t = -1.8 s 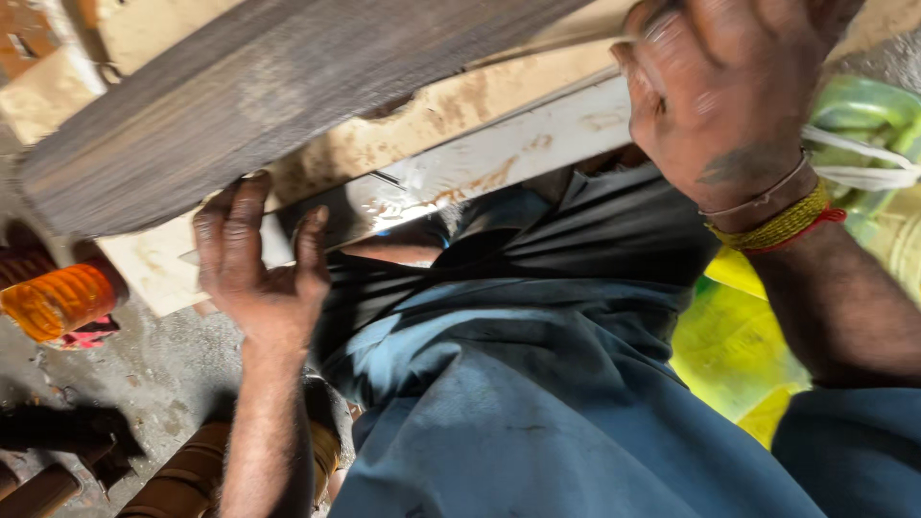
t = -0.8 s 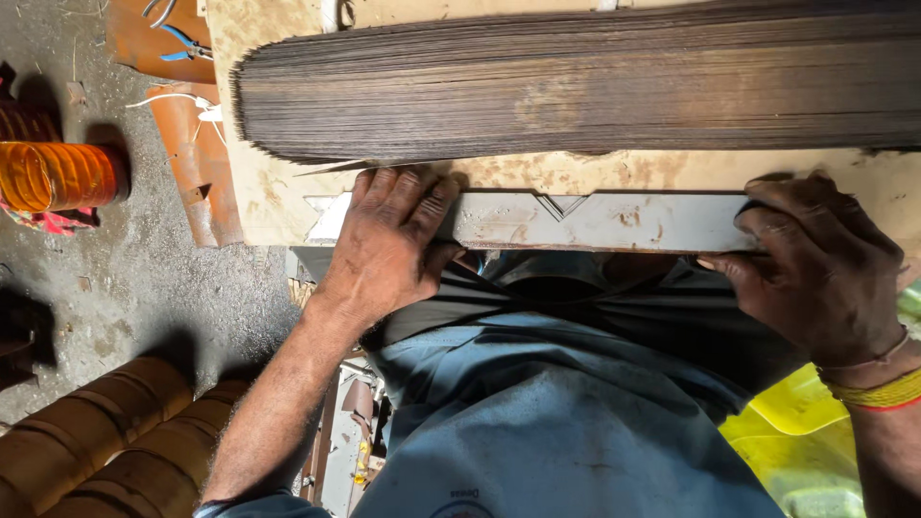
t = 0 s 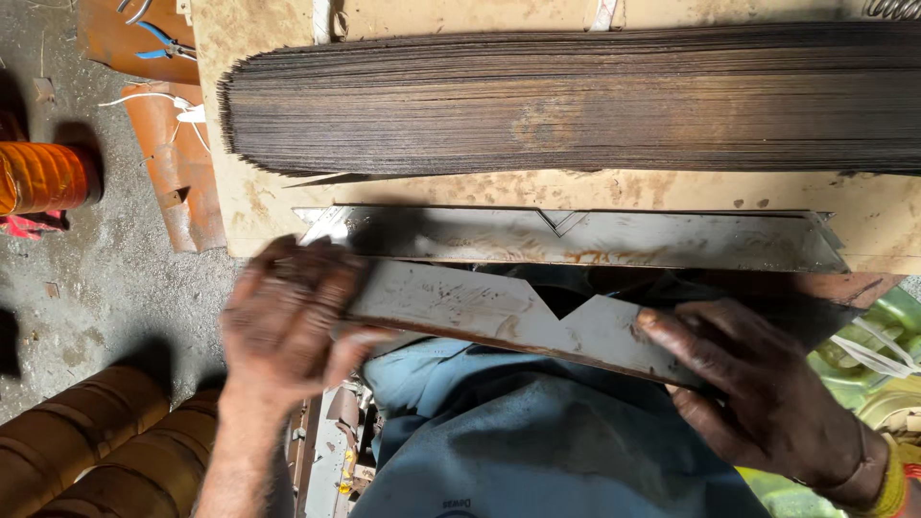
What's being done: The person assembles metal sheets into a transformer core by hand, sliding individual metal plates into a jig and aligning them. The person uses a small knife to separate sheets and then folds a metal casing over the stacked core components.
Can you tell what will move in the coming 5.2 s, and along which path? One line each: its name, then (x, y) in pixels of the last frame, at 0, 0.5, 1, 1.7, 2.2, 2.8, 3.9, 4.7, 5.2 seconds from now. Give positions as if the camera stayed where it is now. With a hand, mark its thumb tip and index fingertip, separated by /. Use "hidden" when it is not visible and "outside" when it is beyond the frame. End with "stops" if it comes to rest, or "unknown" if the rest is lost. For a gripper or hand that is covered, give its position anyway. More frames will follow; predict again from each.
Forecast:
notched grey steel lamination plate: (540, 328) (418, 361) (470, 346) (481, 280) (466, 267) (438, 294) (296, 243) (345, 312) (453, 238)
left hand: (379, 321)/(353, 267) (202, 319)/(102, 266) (259, 277)/(148, 252) (273, 341)/(220, 276) (250, 288)/(222, 257) (288, 295)/(264, 264) (283, 263)/(174, 241) (280, 253)/(171, 221) (234, 223)/(212, 215)
right hand: (678, 388)/(653, 314) (597, 435)/(555, 370) (611, 404)/(589, 362) (676, 314)/(653, 263) (688, 284)/(688, 236) (592, 312)/(594, 234) (320, 228)/(313, 218) (264, 245)/(269, 225) (593, 241)/(601, 244)

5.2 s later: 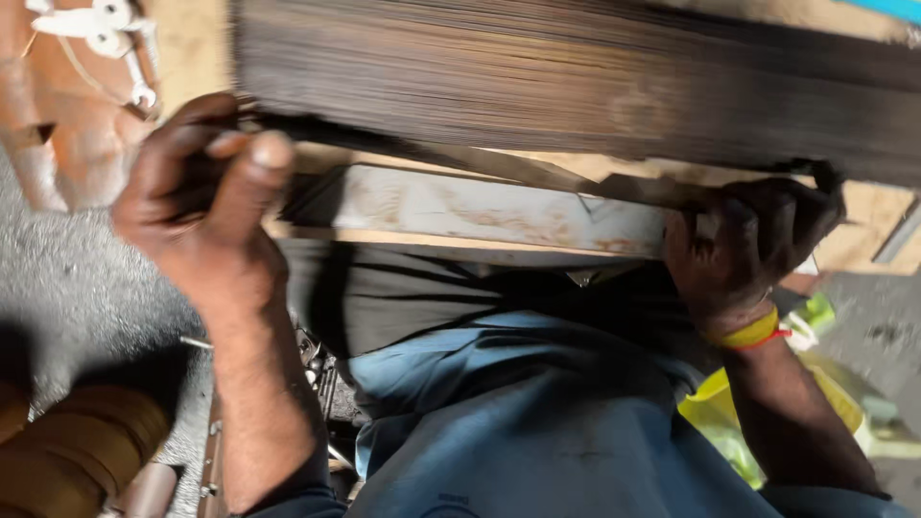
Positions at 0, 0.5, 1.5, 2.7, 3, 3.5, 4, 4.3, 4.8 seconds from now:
notched grey steel lamination plate: (554, 178) (615, 149) (614, 150) hidden hidden hidden hidden hidden hidden
pointed grey steel lamination strip: hidden hidden hidden hidden hidden (607, 304) (790, 183) (864, 188) (787, 193)
left hand: (269, 139)/(235, 126) (297, 127)/(229, 99) (480, 157)/(489, 155) (516, 303)/(519, 276) (483, 281)/(488, 241) (421, 344)/(444, 295) (764, 188)/(819, 172) (847, 201)/(891, 183) (789, 207)/(815, 199)
right hand: (680, 194)/(697, 196) (728, 175)/(779, 178) (741, 188)/(734, 184) (584, 273)/(575, 238) (583, 259)/(567, 236) (746, 346)/(740, 320) (876, 214)/outside (913, 167)/outside (905, 172)/outside

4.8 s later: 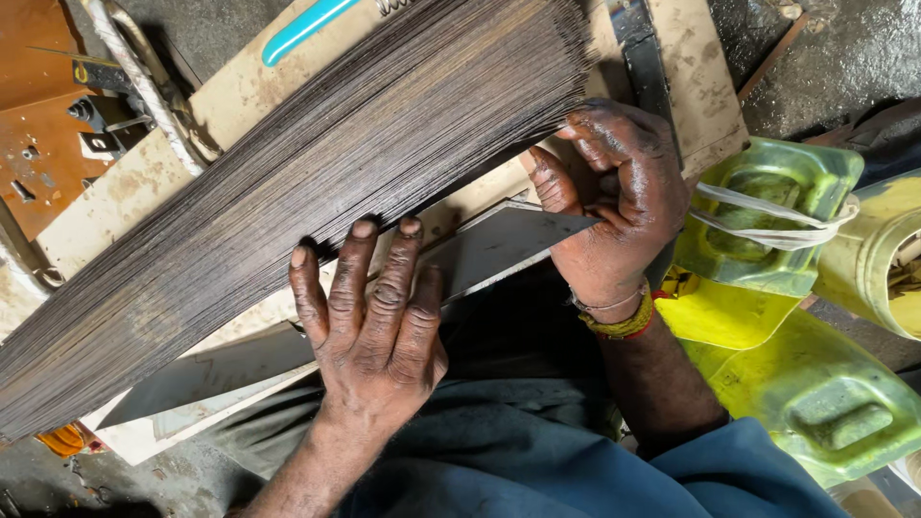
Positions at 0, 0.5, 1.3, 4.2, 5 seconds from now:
pointed grey steel lamination strip: (353, 319) (358, 310) (391, 214) (264, 311) (269, 307)
left hand: (416, 291)/(434, 269) (424, 284)/(439, 260) (418, 212)/(425, 179) (206, 361)/(202, 374) (222, 353)/(211, 364)
right hand: (531, 159)/(579, 129) (543, 140)/(585, 118) (544, 140)/(572, 116) (488, 205)/(466, 202) (496, 208)/(473, 208)

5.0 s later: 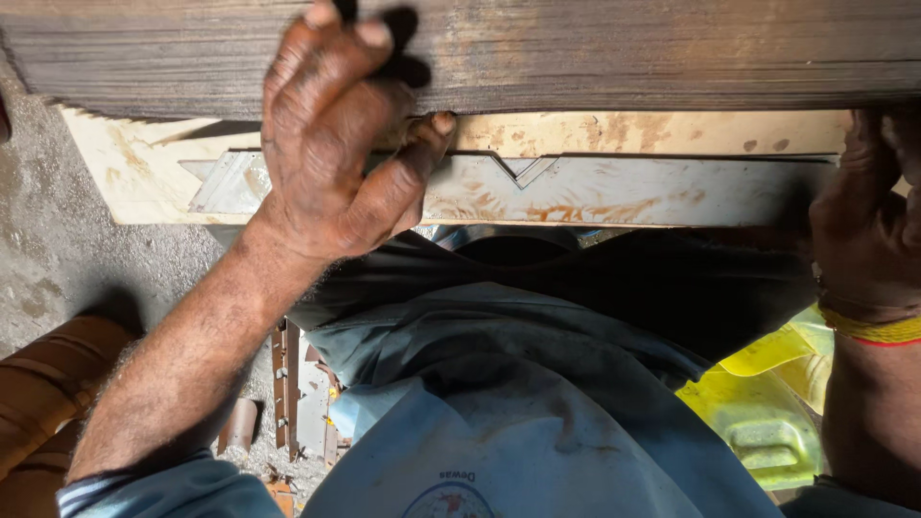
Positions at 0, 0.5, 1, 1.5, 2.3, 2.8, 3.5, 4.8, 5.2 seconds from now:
pointed grey steel lamination strip: (518, 112) (516, 113) (511, 93) hidden hidden hidden hidden hidden hidden
notched grey steel lamination plate: (521, 196) (521, 196) (521, 196) (529, 179) (540, 263) (552, 260) (473, 177) (435, 137) (441, 160)
left hand: (436, 138)/(429, 142) (434, 134)/(427, 133) (371, 137)/(371, 128) (445, 245)/(434, 162) (432, 290)/(429, 243) (393, 307)/(402, 271) (203, 274)/(143, 255) (172, 216)/(33, 197) (184, 228)/(36, 205)
right hand: (870, 132)/(870, 118) (831, 116)/(851, 104) (880, 118)/(917, 91) (546, 240)/(538, 168) (553, 301)/(555, 263) (596, 289)/(583, 277) (573, 218)/(560, 193) (280, 178)/(272, 173) (241, 192)/(221, 181)

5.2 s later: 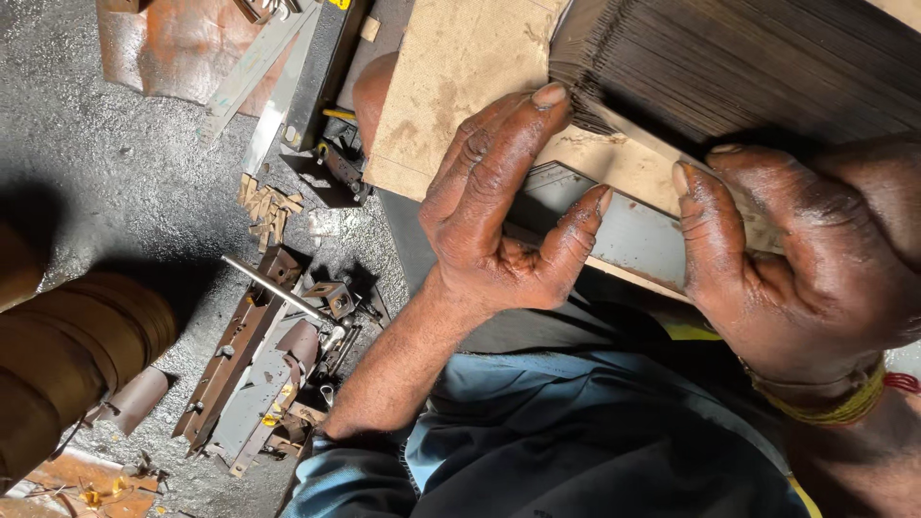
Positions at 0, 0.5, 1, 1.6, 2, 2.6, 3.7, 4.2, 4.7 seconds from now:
notched grey steel lamination plate: (763, 223) (813, 252) outside (898, 260) (861, 230) (875, 241) (887, 236) (821, 220) (889, 236)
left hand: (597, 194)/(546, 109) (588, 187)/(540, 75) (583, 160)/(526, 72) (564, 105)/(559, 95) (599, 108)/(569, 85) (659, 114)/(605, 97) (671, 118)/(615, 103) (776, 218)/(809, 191) (784, 209)/(820, 203)
right hand: (699, 191)/(727, 179) (686, 202)/(710, 187) (693, 196)/(708, 174) outside outside outside outside outside outside

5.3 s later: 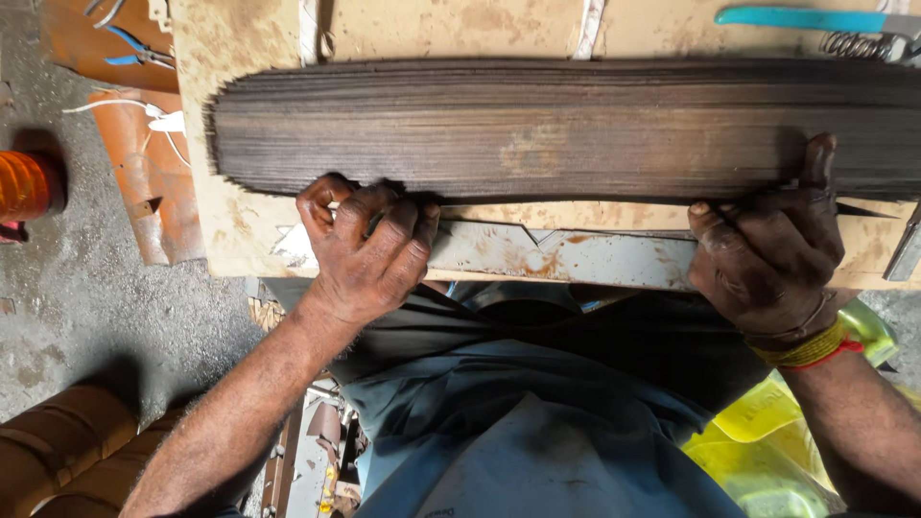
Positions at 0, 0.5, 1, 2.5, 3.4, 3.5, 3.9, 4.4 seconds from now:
rust-spotted notched steel lamination plate: (538, 256) (538, 256) (526, 260) (628, 270) (741, 233) (720, 229) (724, 230) (779, 197)
left hand: (436, 210)/(424, 227) (441, 222)/(439, 217) (480, 284)/(479, 243) (509, 251)/(519, 205) (755, 265)/(782, 242) (748, 269)/(772, 246) (746, 269)/(784, 241) (787, 242)/(833, 207)
right hand: (728, 217)/(701, 222) (718, 218)/(698, 222) (582, 295)/(581, 254) (869, 281)/(885, 263) (913, 200)/outside (905, 200)/outside (887, 193)/outside (892, 193)/outside

